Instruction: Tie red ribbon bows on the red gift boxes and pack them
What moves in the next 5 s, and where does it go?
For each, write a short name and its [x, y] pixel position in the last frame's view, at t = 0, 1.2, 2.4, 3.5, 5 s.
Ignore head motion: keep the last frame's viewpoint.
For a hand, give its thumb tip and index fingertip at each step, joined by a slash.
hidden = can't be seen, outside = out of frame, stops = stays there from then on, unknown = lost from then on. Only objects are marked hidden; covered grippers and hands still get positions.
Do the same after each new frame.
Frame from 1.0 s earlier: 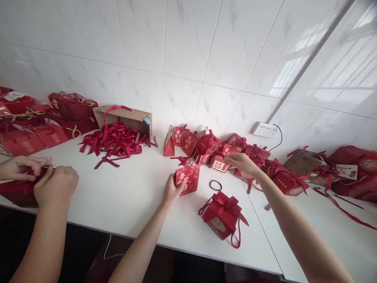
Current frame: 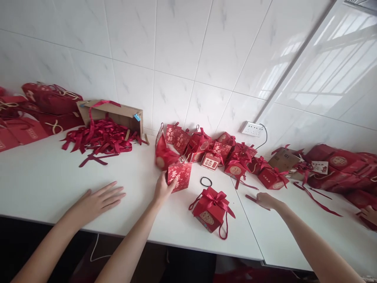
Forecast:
red square gift box with cord handles: [210, 211] [210, 211] [200, 217] [207, 217] [208, 225]
long red satin bow ribbon: [216, 200] [216, 200] [197, 211] [207, 208] [204, 220]
short red ribbon scrap: [251, 198] [155, 154] hidden hidden hidden
small red gift box with bow and gold lettering: [166, 156] [158, 139] [192, 158] stops
right hand: [254, 202]/[260, 203] [166, 143]/[162, 149] [215, 234]/[215, 198] [251, 187]/[248, 194] [215, 215]/[218, 217]

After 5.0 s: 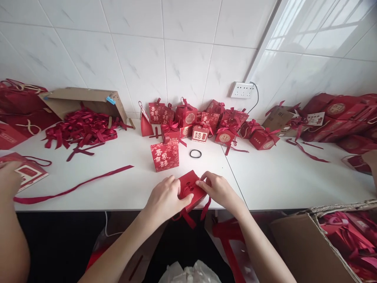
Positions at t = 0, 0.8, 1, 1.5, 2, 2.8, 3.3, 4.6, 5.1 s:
long red satin bow ribbon: [190, 187] [189, 185] [187, 186] [187, 187] [186, 185] [185, 183] [181, 187] [186, 184] [191, 180]
left hand: [188, 191]/[178, 194] [171, 186]/[174, 185] [168, 188]/[169, 190] [172, 191]/[166, 196] [170, 187]/[172, 187] [178, 181]/[175, 184] [166, 195]/[161, 200] [177, 191]/[178, 191] [182, 181]/[179, 186]
right hand: [197, 181]/[200, 183] [203, 189]/[211, 197] [203, 186]/[207, 192] [203, 191]/[207, 198] [200, 183]/[197, 190] [190, 179]/[188, 180] [189, 178]/[191, 177] [190, 177]/[191, 174] [206, 169]/[205, 171]

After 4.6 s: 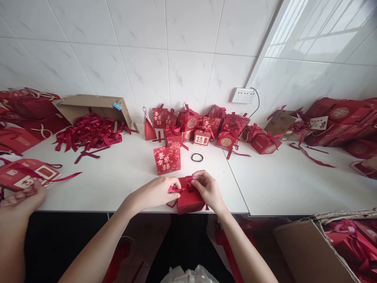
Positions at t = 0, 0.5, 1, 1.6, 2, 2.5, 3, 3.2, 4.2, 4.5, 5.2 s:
red square gift box with cord handles: [189, 196] [192, 190] [192, 194] [197, 197] [197, 197] [194, 197] [194, 198] stops
long red satin bow ribbon: [187, 186] [192, 183] [192, 188] [196, 192] [197, 192] [192, 190] [192, 187] [190, 186] [193, 186] stops
left hand: [179, 193]/[179, 193] [184, 183]/[181, 189] [182, 179]/[178, 184] [182, 188]/[176, 195] [182, 189]/[175, 196] [185, 191]/[183, 196] [186, 191]/[187, 192] [183, 187]/[185, 192] [188, 182]/[195, 188] [192, 180]/[198, 187] [192, 179]/[196, 183]
right hand: [192, 179]/[193, 177] [207, 172]/[206, 174] [202, 193]/[212, 198] [209, 194]/[217, 204] [211, 190]/[215, 198] [196, 187]/[191, 190] [195, 186]/[196, 183] [195, 186]/[194, 184] [195, 188]/[193, 184] [196, 188]/[197, 185] [194, 188]/[197, 186]

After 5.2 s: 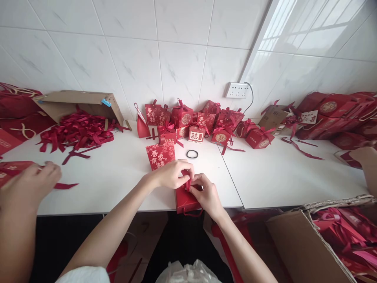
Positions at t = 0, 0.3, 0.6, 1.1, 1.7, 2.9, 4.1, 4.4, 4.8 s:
left hand: [186, 177]/[190, 181] [184, 179]/[186, 180] [184, 179]/[187, 182] [185, 186]/[186, 190] [188, 185]/[191, 185] [186, 180]/[185, 192] [182, 179]/[175, 195] [178, 181]/[177, 194] [175, 187]/[175, 194]
right hand: [189, 186]/[191, 183] [188, 186]/[192, 185] [189, 186]/[193, 185] [190, 185]/[192, 185] [193, 182]/[193, 184] [193, 186]/[192, 187] [196, 183]/[192, 185] [198, 184]/[194, 186] [204, 183]/[201, 186]

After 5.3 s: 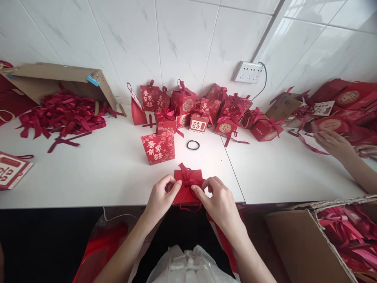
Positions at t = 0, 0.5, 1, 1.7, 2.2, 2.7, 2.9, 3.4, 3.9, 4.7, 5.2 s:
left hand: [180, 181]/[171, 191] [178, 181]/[166, 193] [176, 182]/[164, 193] [176, 183]/[165, 194] [174, 183]/[165, 193] [189, 184]/[191, 186] [188, 185]/[191, 183] [187, 185]/[194, 181] [195, 189]/[195, 182] [202, 201]/[200, 183] [201, 201]/[200, 184]
right hand: [193, 185]/[203, 192] [195, 183]/[202, 191] [200, 183]/[203, 188] [201, 185]/[208, 195] [204, 183]/[207, 192] [198, 164]/[199, 172] [189, 161]/[194, 167] [189, 165]/[191, 171] [190, 158]/[193, 160] [173, 166]/[178, 170] [175, 167]/[179, 168]

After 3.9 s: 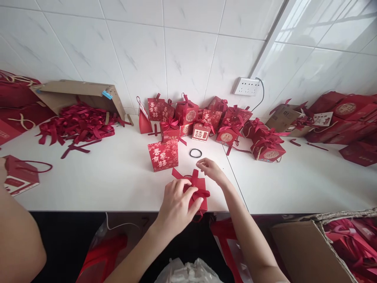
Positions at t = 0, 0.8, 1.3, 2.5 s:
red square gift box with cord handles: [193, 195] [191, 195] [191, 193] [189, 188]
left hand: [198, 195]/[199, 189] [205, 208]/[203, 189] [204, 207]/[203, 190] [176, 174]/[174, 174]
right hand: [193, 165]/[196, 167] [177, 172]/[182, 177] [180, 173]/[183, 174] [213, 189]/[213, 199]

